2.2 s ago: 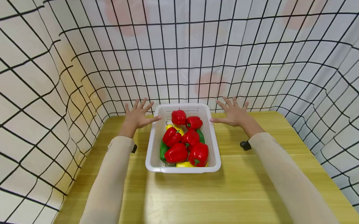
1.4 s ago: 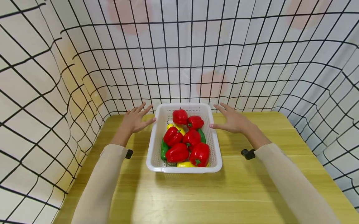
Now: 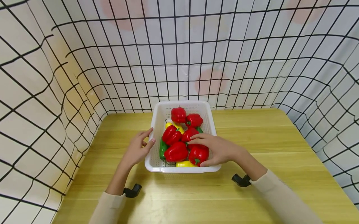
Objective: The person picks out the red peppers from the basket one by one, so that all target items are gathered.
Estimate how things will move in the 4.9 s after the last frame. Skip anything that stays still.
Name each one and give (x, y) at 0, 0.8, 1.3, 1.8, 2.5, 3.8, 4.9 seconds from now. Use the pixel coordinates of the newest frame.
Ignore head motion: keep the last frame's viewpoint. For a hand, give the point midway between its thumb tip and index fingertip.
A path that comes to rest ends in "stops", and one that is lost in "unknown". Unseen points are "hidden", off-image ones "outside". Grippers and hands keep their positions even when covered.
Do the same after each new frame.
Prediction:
red bell pepper: (199, 154) (198, 155) (196, 152) (197, 141) (219, 123) (225, 119) (228, 118)
right hand: (197, 155) (196, 158) (194, 154) (198, 142) (222, 123) (230, 116) (237, 111)

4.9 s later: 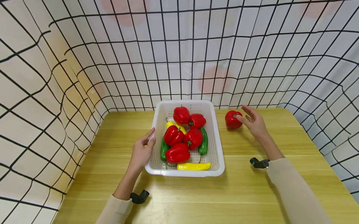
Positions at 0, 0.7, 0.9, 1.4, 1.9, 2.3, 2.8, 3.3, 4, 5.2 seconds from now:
red bell pepper: (193, 138) (193, 138) (193, 138) (193, 138) (193, 138) (191, 141) (191, 141) (190, 137) (200, 127) (249, 115)
right hand: (242, 111) (217, 113) (209, 116) (192, 128) (189, 138) (191, 142) (191, 141) (191, 136) (204, 125) (254, 112)

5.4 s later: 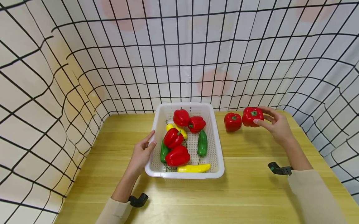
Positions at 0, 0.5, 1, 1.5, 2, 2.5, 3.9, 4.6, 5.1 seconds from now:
right hand: (258, 114) (259, 116) (257, 118) (257, 119) (265, 114) (249, 112) (183, 120) (177, 133) (178, 135)

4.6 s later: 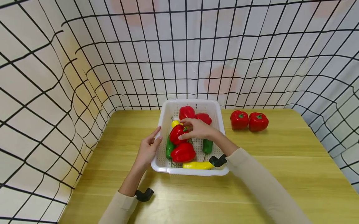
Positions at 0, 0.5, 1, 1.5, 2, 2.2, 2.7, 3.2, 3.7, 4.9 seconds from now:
red bell pepper: (178, 134) (179, 134) (183, 131) (186, 128) (200, 125) (205, 124) (226, 123) (240, 129) (241, 132) (242, 135)
right hand: (183, 130) (184, 132) (184, 131) (188, 125) (200, 122) (207, 122) (228, 120) (243, 125) (244, 129) (248, 131)

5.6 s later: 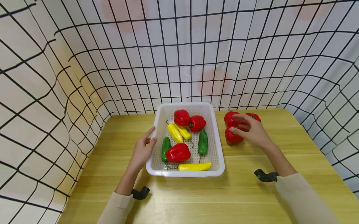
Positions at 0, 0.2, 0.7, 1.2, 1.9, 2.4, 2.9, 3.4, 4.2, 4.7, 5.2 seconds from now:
red bell pepper: (178, 153) (178, 153) (178, 153) (178, 153) (178, 153) (178, 153) (178, 153) (177, 144) (188, 137) (198, 133) (218, 127)
right hand: (234, 123) (227, 123) (202, 127) (183, 129) (179, 137) (178, 150) (179, 152) (178, 142) (185, 136) (196, 132) (216, 127)

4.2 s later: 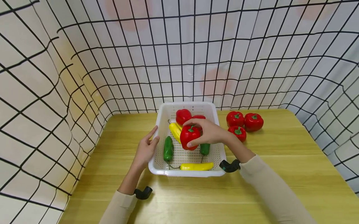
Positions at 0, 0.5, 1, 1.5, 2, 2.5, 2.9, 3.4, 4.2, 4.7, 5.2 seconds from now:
red bell pepper: (191, 137) (201, 133) (221, 127) (241, 125) (257, 128) (262, 133) (258, 136) stops
right hand: (188, 135) (199, 132) (219, 127) (241, 125) (257, 127) (262, 131) (260, 134) (260, 134) (262, 117) (236, 108) (211, 106)

